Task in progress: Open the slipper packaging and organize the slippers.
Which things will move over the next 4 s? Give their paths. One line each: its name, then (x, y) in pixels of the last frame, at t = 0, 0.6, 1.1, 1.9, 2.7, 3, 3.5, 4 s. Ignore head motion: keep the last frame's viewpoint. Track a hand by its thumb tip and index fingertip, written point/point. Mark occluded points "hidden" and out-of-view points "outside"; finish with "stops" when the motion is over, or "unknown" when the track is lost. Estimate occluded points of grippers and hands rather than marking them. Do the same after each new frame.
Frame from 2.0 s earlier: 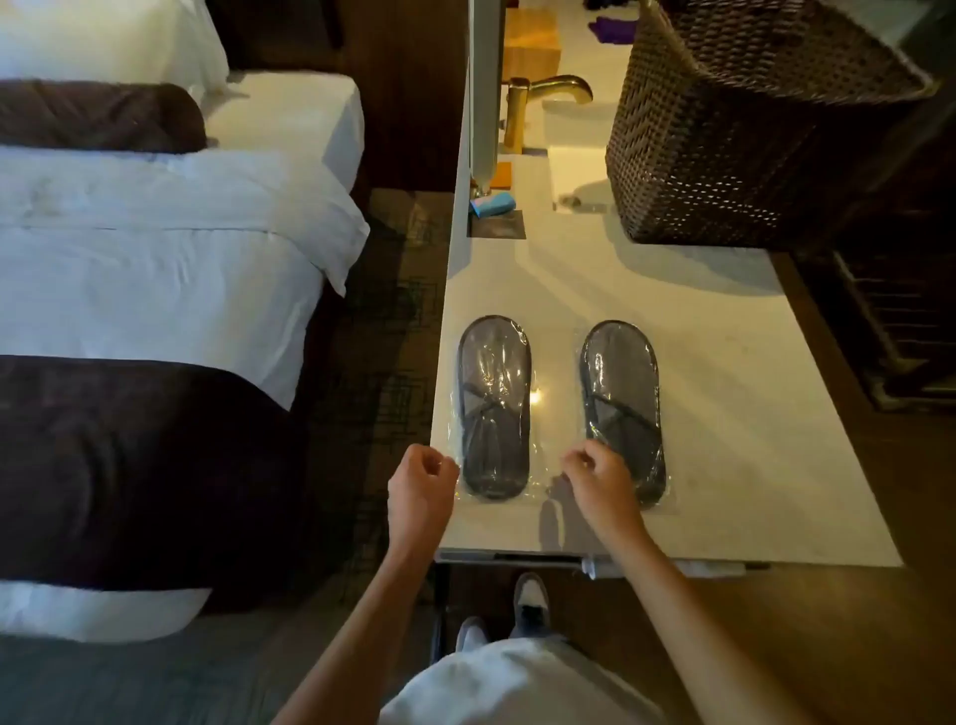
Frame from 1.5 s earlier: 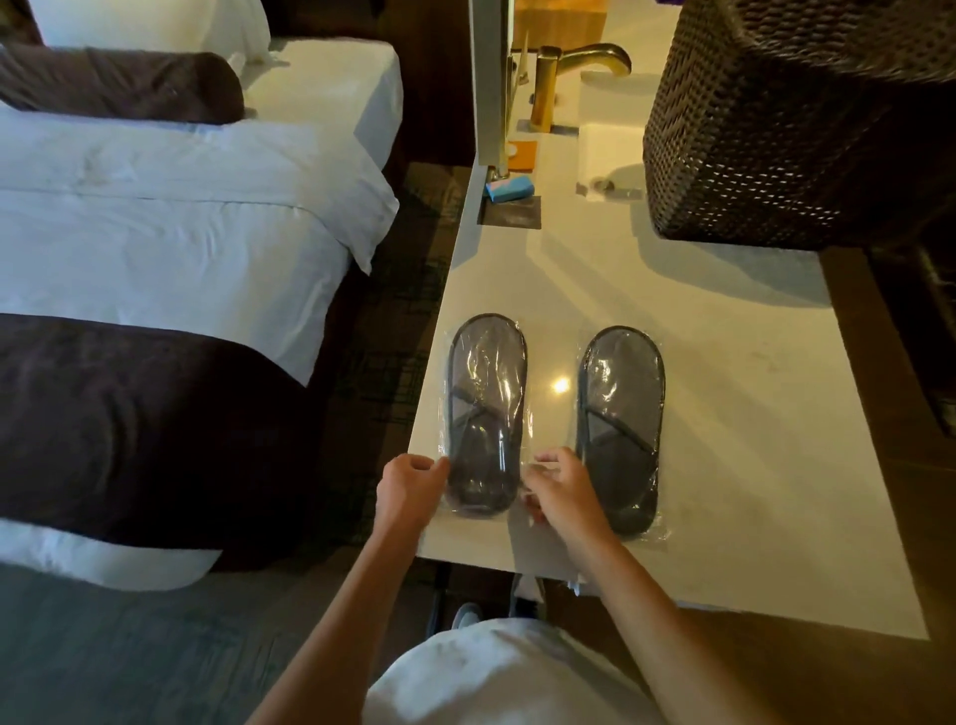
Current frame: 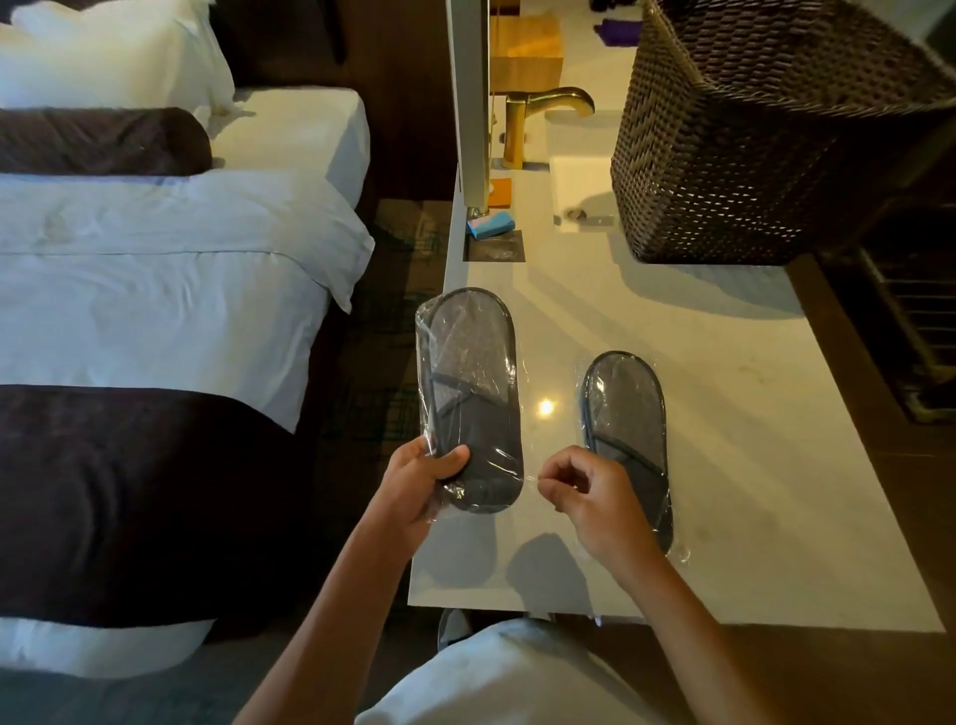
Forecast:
grey slippers, nested pair: (474, 399) (465, 391) (475, 380) (545, 421) (555, 406) (551, 413) (527, 446) (499, 482)
clear plastic slipper bag: (471, 399) (463, 393) (470, 376) (534, 335) (552, 247) (543, 268) stops
left hand: (468, 451)/(468, 445) (476, 433)/(477, 421) (493, 431)/(489, 413) (530, 346)/(515, 346) (543, 278)/(535, 272) (511, 282)/(487, 273) (495, 452)/(494, 434) (471, 481)/(461, 459)
right hand: (538, 483)/(537, 483) (521, 495)/(506, 464) (518, 460)/(516, 461) (559, 482)/(563, 477) (570, 473)/(576, 459) (563, 475)/(571, 463) (542, 499)/(545, 496) (523, 489)/(535, 487)

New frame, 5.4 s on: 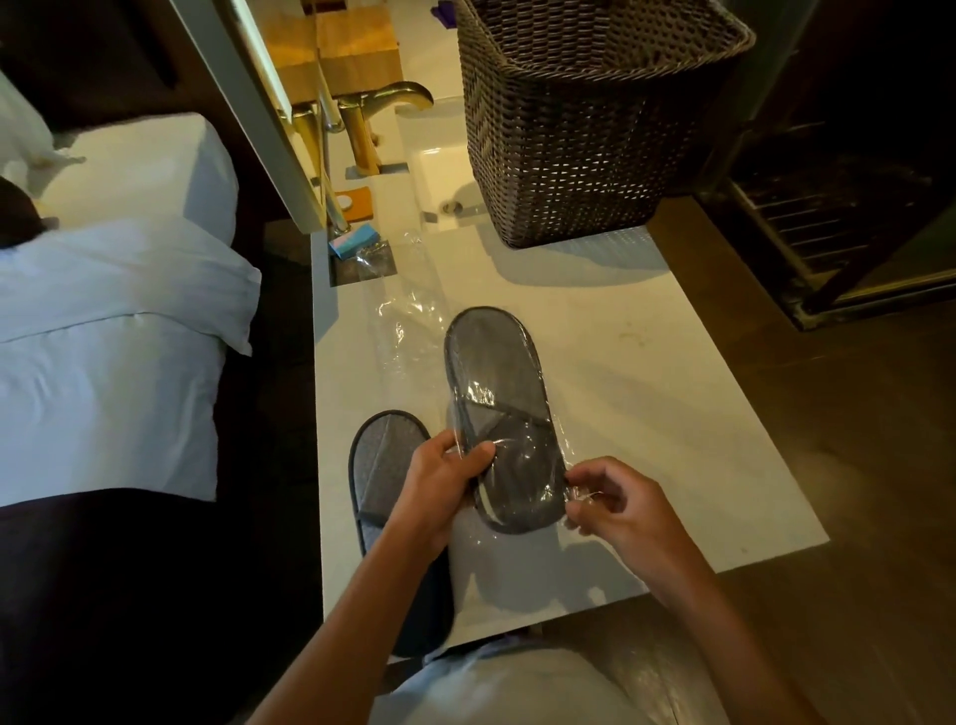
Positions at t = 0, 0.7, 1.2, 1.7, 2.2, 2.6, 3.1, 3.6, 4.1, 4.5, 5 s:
grey slipper with creased top: (505, 419) (452, 407) (437, 404) (424, 400) (458, 400) (491, 402) (526, 413) (537, 438) (531, 421) (523, 402) (530, 414)
clear plastic slipper bag: (505, 419) (448, 411) (436, 407) (422, 405) (456, 401) (483, 405) (503, 400) (497, 371) (486, 314) (483, 302) (476, 282)
left hand: (493, 449)/(495, 443) (431, 445)/(435, 435) (427, 434)/(427, 426) (411, 426)/(413, 418) (429, 419)/(434, 419) (449, 357)/(449, 365) (443, 317)/(448, 325) (427, 303)/(430, 307) (455, 298)/(460, 301) (465, 309)/(471, 314) (461, 285)/(465, 283)
right hand: (567, 505)/(565, 479) (529, 493)/(522, 497) (505, 506)/(500, 463) (495, 501)/(484, 516) (499, 489)/(502, 515) (532, 500)/(530, 523) (564, 505)/(567, 512) (579, 485)/(578, 473) (567, 477)/(563, 451) (547, 441)/(547, 420) (543, 393)/(540, 400)

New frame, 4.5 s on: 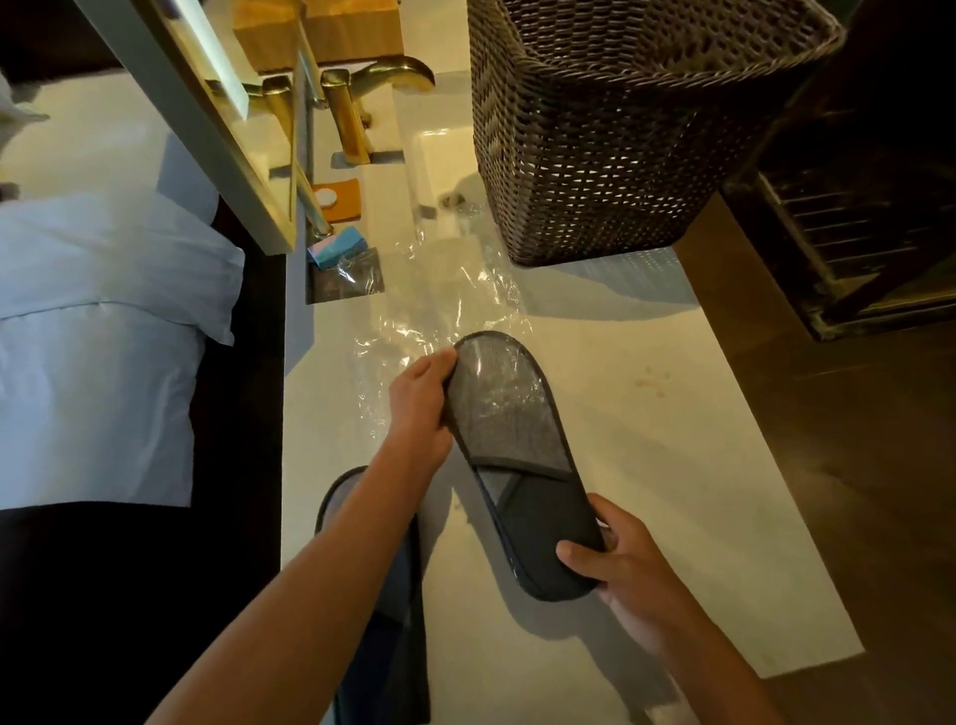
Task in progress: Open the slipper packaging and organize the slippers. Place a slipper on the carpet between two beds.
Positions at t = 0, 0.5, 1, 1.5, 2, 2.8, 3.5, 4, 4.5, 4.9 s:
grey slipper with creased top: (521, 466) (528, 475) (538, 515) (534, 593) (452, 629) outside outside outside outside outside
clear plastic slipper bag: (481, 336) (474, 310) (484, 315) (484, 315) (484, 315) hidden hidden hidden hidden hidden
left hand: (458, 357)/(465, 359) (456, 322)/(460, 320) (451, 389)/(445, 382) (495, 593)/(490, 561) (408, 640)/(391, 602) outside outside outside outside unknown
right hand: (548, 543)/(549, 506) (546, 472)/(542, 477) (556, 512)/(549, 508) (559, 566)/(554, 588) (475, 599)/(478, 618) outside outside outside outside outside

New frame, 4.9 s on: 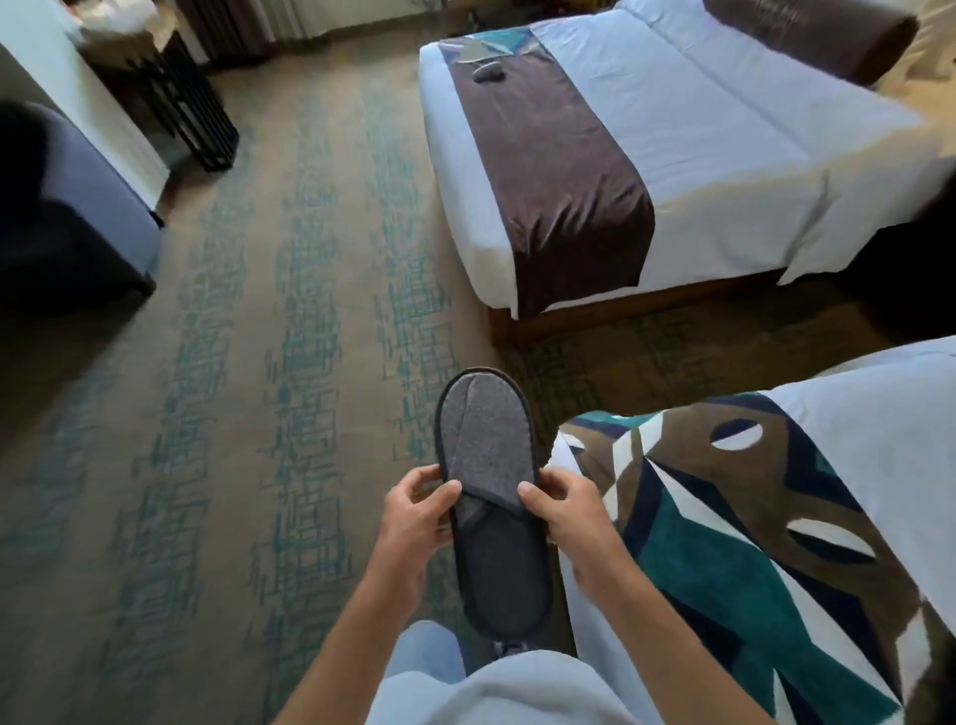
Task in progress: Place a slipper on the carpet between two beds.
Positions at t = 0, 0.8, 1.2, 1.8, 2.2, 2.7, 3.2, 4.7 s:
grey slipper with creased top: (493, 504) (594, 237) (710, 206) (825, 197) (824, 263) (785, 352) (758, 378) (759, 375)
left hand: (460, 485)/(455, 473) (588, 206)/(591, 205) (712, 178)/(716, 181) (830, 173)/(834, 176) (830, 242)/(834, 244) (784, 338)/(786, 338) (760, 368)/(762, 365) (714, 379)/(713, 379)
right hand: (516, 480)/(515, 476) (617, 214)/(625, 237) (739, 190)/(731, 209) (862, 190)/(863, 200) (852, 262)/(854, 271) (803, 353)/(808, 353) (773, 374)/(778, 384) (766, 367)/(771, 365)

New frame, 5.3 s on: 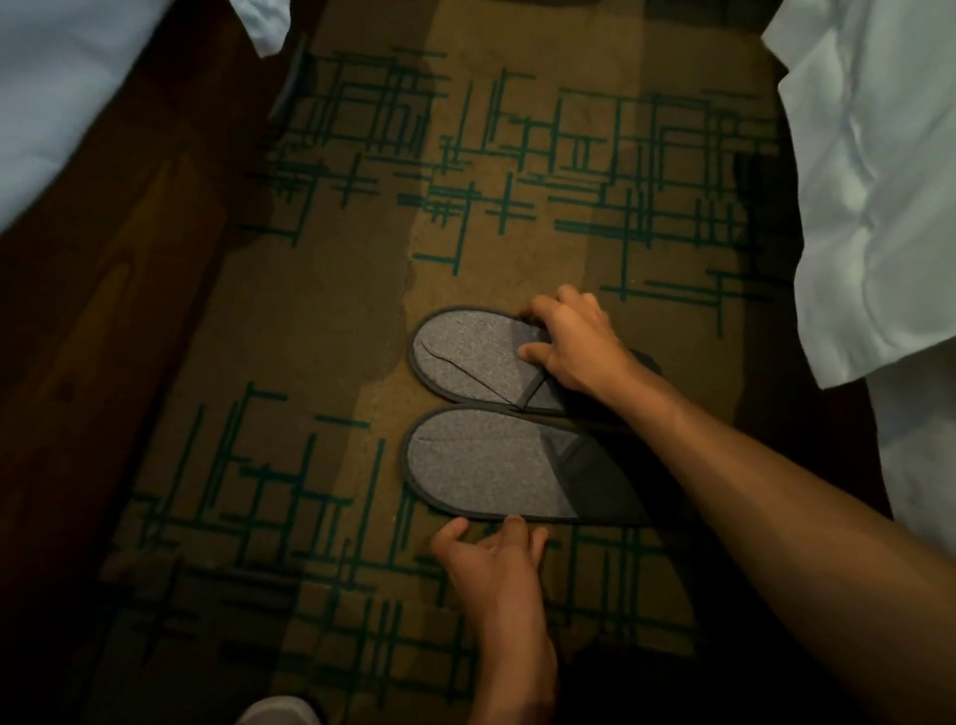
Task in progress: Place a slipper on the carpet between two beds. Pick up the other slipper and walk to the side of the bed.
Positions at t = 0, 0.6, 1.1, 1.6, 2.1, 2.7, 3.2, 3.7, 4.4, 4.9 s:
left hand: (511, 519)/(465, 514) (559, 510)/(505, 401) (531, 525)/(493, 411) (522, 518)/(483, 409) (521, 530)/(485, 416) unknown
right hand: (517, 351)/(525, 314) (565, 364)/(566, 311) (639, 481)/(656, 448) (631, 478)/(650, 445) (685, 496)/(690, 465) unknown

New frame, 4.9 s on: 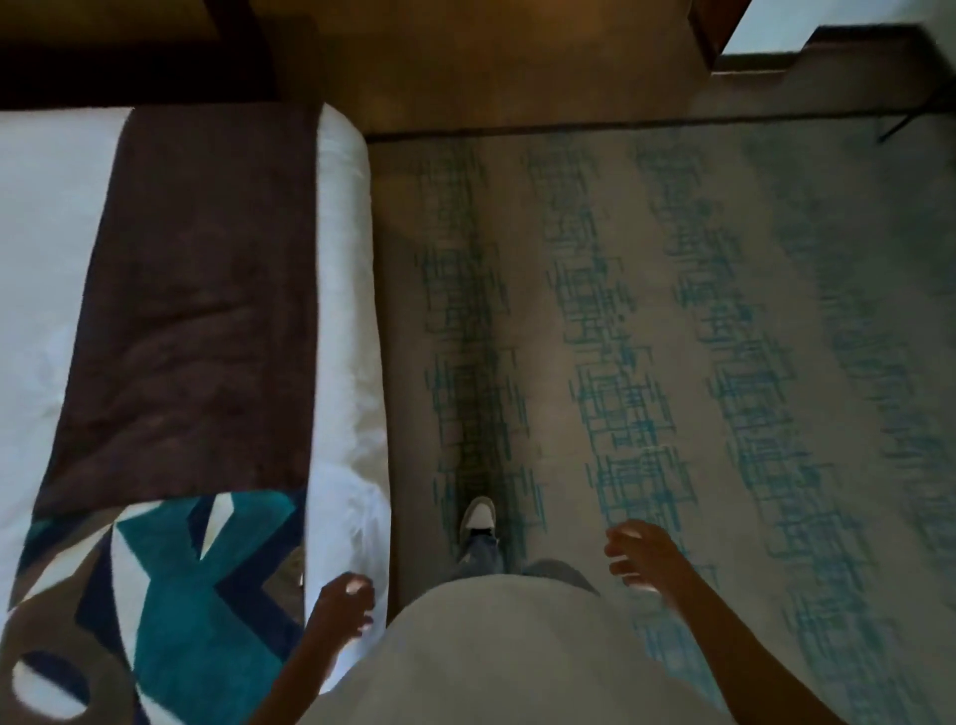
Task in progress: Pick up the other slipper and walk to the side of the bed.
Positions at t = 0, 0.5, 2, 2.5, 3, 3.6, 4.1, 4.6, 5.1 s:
left hand: (378, 589)/(375, 603) (405, 274)/(413, 273) outside unknown
right hand: (616, 545)/(610, 546) (585, 321)/(581, 319) outside outside outside outside outside outside outside

